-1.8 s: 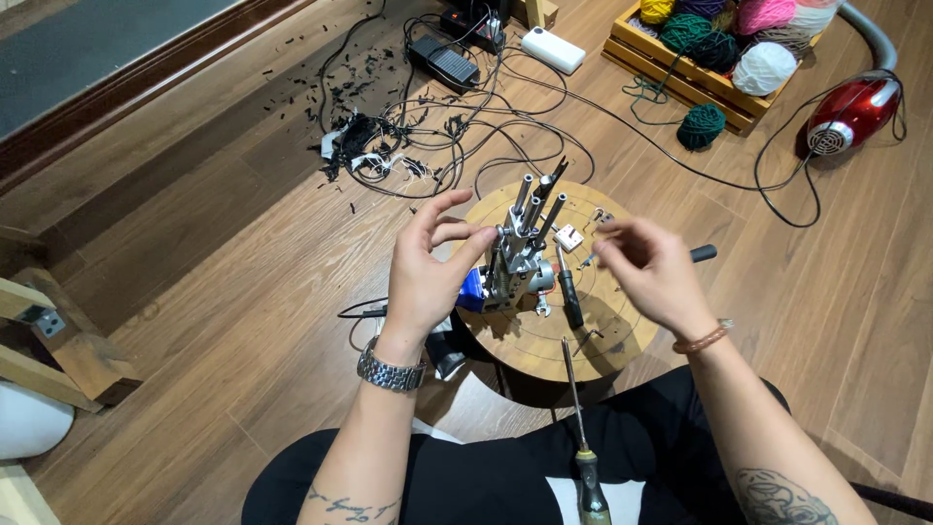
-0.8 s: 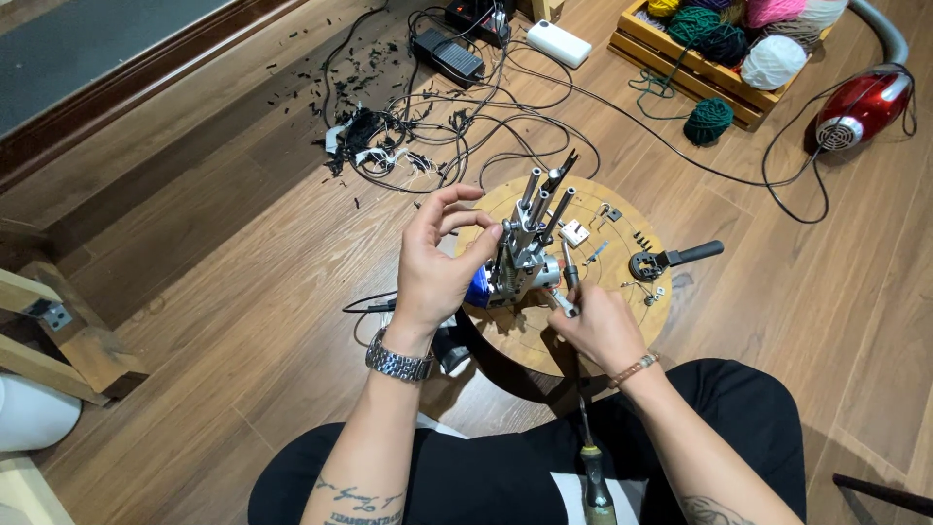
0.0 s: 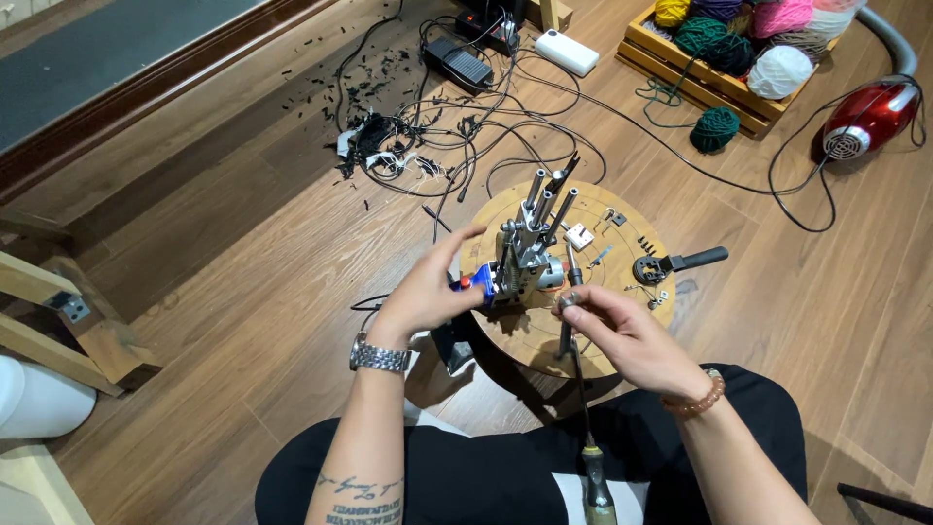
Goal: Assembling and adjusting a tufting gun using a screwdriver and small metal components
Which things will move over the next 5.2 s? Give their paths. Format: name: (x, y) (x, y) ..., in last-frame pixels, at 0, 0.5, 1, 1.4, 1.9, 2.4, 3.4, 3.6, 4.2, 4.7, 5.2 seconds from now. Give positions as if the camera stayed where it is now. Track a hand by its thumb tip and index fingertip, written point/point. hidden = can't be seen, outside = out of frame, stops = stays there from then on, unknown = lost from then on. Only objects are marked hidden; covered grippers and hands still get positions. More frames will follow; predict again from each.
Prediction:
small silver wrench: (567, 302) (553, 300) (560, 268) (549, 259) (552, 243) (535, 227) (538, 247) (539, 253) (537, 260) (536, 258) (555, 265)
left hand: (477, 297)/(482, 232) (504, 311)/(491, 248) (514, 311)/(488, 288) (514, 311)/(489, 287) (515, 311)/(489, 288) (517, 315)/(489, 284) (514, 311)/(486, 290) (516, 312)/(487, 290) (512, 313)/(484, 285) (511, 312)/(485, 289) (514, 310)/(487, 291)
right hand: (569, 310)/(550, 308) (562, 310)/(536, 304) (573, 285)/(553, 269) (564, 270)/(548, 267) (558, 242)/(565, 250) (543, 228)/(568, 235) (554, 251)/(570, 272) (559, 257)/(569, 286) (548, 270)/(564, 298) (546, 270)/(562, 300) (570, 271)/(573, 286)

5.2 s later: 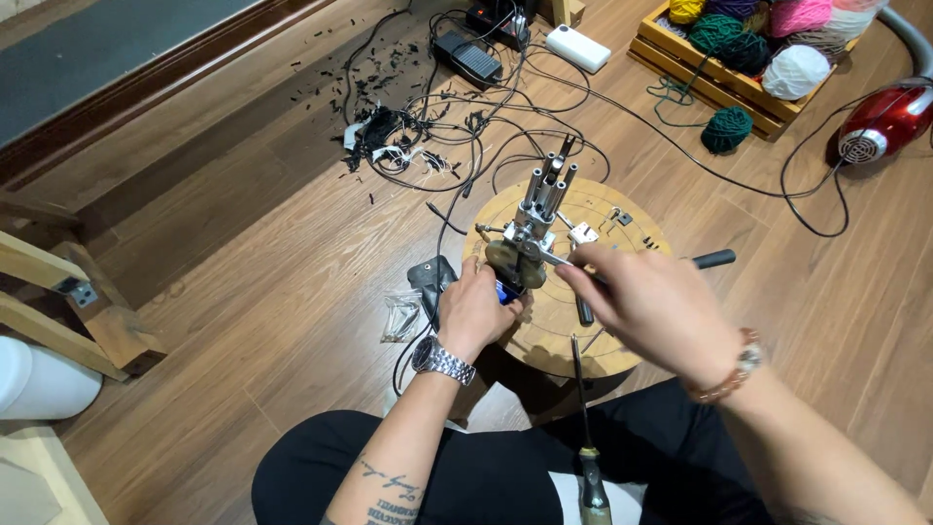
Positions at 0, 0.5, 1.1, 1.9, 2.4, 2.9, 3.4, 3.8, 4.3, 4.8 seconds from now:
small silver wrench: (557, 261) (545, 223) (540, 222) (545, 232) (552, 235) (555, 235) (560, 230) (577, 207) (549, 221) (540, 222)
right hand: (572, 267)/(576, 283) (538, 235)/(584, 236) (532, 229)/(582, 221) (549, 232)/(587, 240) (539, 238)/(596, 250) (545, 237)/(593, 253) (541, 236)/(587, 244) (570, 211)/(601, 219) (546, 228)/(591, 235) (539, 224)/(592, 232)

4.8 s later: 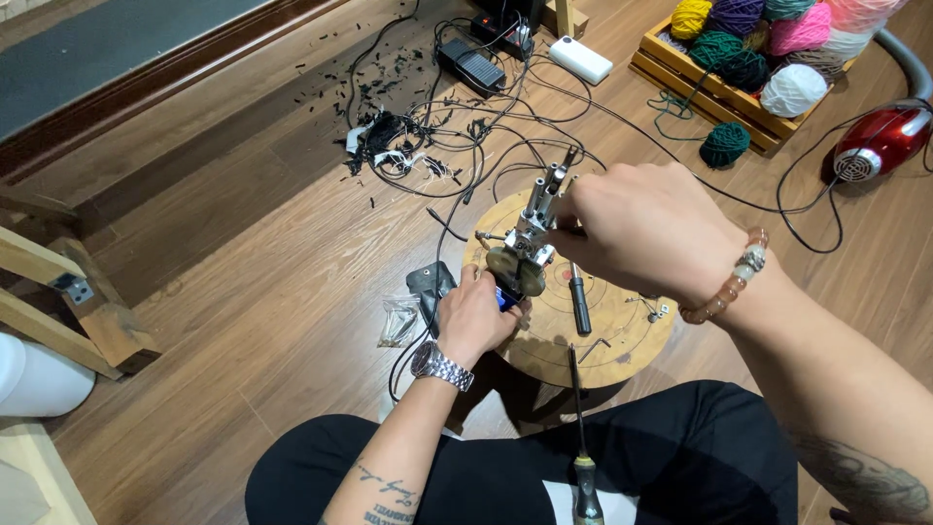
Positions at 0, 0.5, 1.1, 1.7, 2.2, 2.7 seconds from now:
small silver wrench: (548, 233) (565, 242) (564, 244) (557, 240) (555, 248) (555, 251)
right hand: (547, 236)/(599, 245) (551, 245)/(604, 263) (553, 242)/(605, 269) (546, 242)/(601, 256) (557, 250)/(603, 271) (555, 249)/(599, 276)

